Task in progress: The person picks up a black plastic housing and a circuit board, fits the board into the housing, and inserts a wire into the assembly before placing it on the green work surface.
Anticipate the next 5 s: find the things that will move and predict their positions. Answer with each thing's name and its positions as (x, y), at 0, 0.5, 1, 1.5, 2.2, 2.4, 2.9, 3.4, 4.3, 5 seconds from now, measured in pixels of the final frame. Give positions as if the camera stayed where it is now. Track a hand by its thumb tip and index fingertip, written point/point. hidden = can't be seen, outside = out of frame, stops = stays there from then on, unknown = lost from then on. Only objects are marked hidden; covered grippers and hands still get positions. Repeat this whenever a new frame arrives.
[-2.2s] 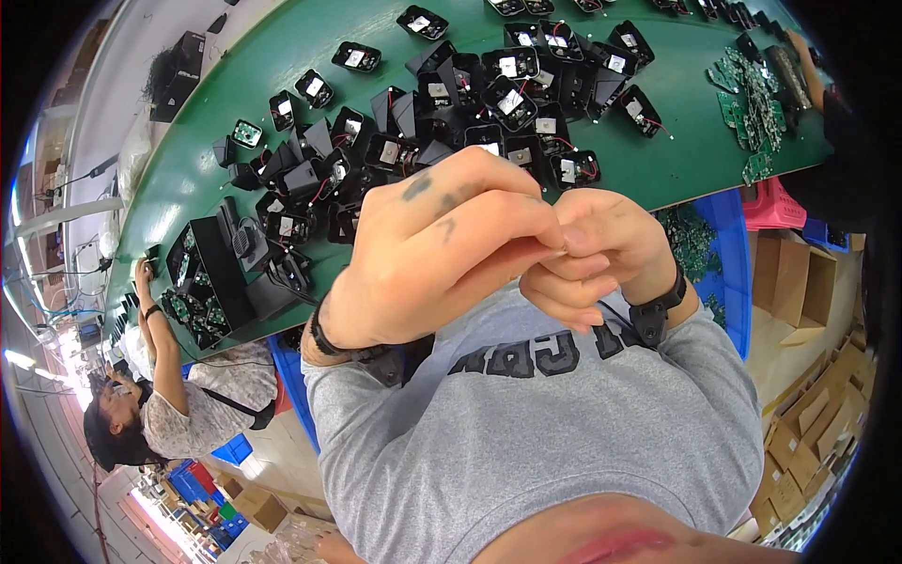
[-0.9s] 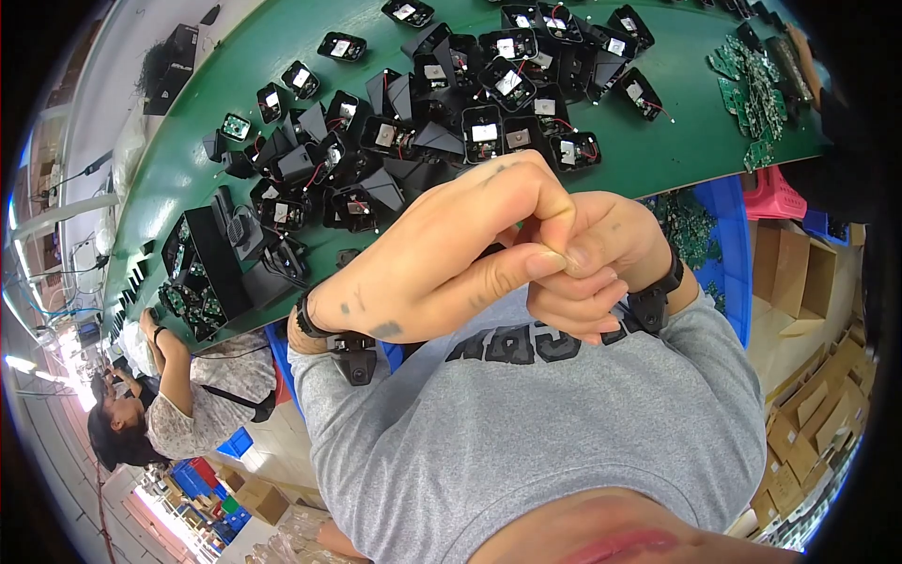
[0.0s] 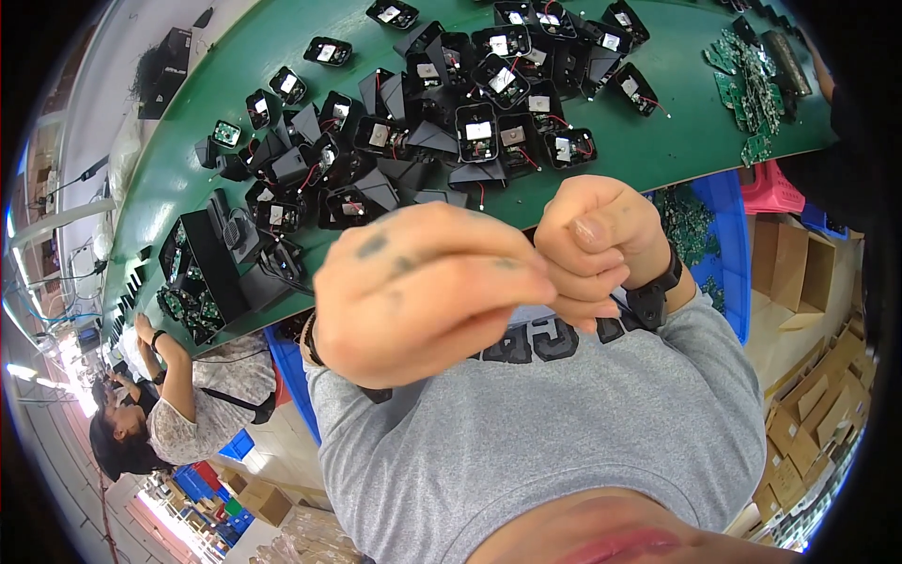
black plastic housing: (259, 109) (259, 109) (259, 109) (259, 109) (259, 109) (259, 109) (259, 109) (259, 109) (237, 135) (411, 176)
green circuit board: hidden hidden hidden hidden hidden hidden (721, 70) (652, 64) stops
left hand: (496, 277)/(529, 275) (549, 250)/(558, 228) (501, 231)/(483, 209) (485, 268)/(500, 256) (496, 267)/(518, 260) (420, 249)/(422, 251) (363, 166)/(376, 165) (336, 177)/(350, 173) (240, 118)/(233, 114) (465, 145)/(436, 94)
right hand: (577, 212)/(623, 260) (570, 222)/(608, 270) (581, 219)/(625, 258) (606, 228)/(636, 264) (597, 220)/(601, 221) (747, 173)/(735, 172) (676, 103)/(718, 91) (716, 62)/(738, 58) (736, 88)/(733, 70) (485, 170)/(466, 119)

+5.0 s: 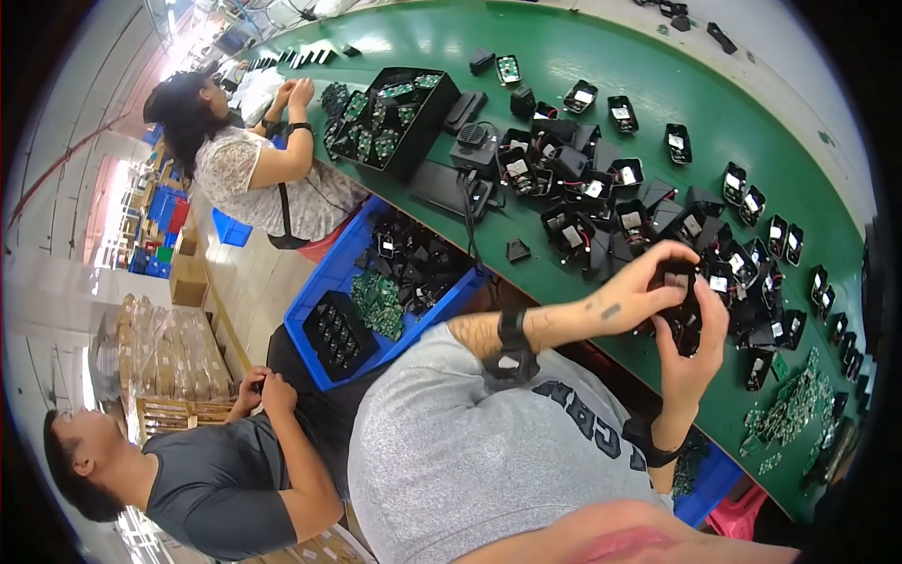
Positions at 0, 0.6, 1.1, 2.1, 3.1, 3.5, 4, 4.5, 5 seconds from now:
black plastic housing: (675, 289) (675, 302) (674, 325) (639, 308) (650, 332) (657, 340) (658, 343) (661, 346) (676, 346)
green circuit board: (779, 367) (779, 367) (779, 371) (777, 380) (705, 401) (706, 411) (704, 398) (678, 365) (681, 349)
left hand: (681, 297)/(698, 253) (666, 319)/(671, 271) (672, 305)/(690, 281) (639, 285)/(659, 275) (656, 315)/(672, 300) (664, 324)/(678, 311) (667, 332)/(679, 315) (668, 343)/(680, 315) (665, 371)/(693, 306)
right hand: (666, 319)/(697, 286) (657, 338)/(667, 326) (694, 343)/(691, 344) (785, 387)/(798, 374) (685, 433)/(710, 400) (693, 428)/(712, 409) (688, 426)/(712, 399) (663, 394)/(688, 365) (672, 384)/(684, 353)

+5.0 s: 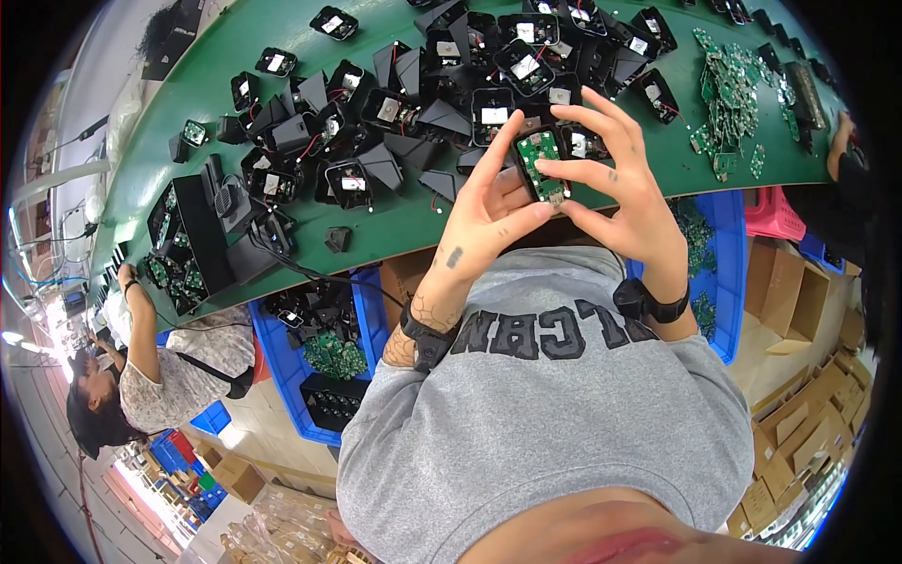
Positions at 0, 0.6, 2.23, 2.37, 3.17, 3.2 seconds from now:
black plastic housing: (541, 165) (529, 190) (504, 140) (506, 119) (469, 133) (471, 132)
green circuit board: (543, 166) (528, 191) (517, 139) (511, 127) (489, 132) (490, 133)
left hand: (548, 204)/(514, 116) (539, 220)/(507, 136) (507, 184)/(466, 111) (528, 164)/(482, 83) (490, 148)/(452, 109) (490, 149)/(453, 110)
right hand: (574, 201)/(548, 168) (565, 218)/(544, 178) (539, 164)/(519, 149) (570, 142)/(551, 125) (513, 141)/(514, 131) (513, 142)/(515, 131)

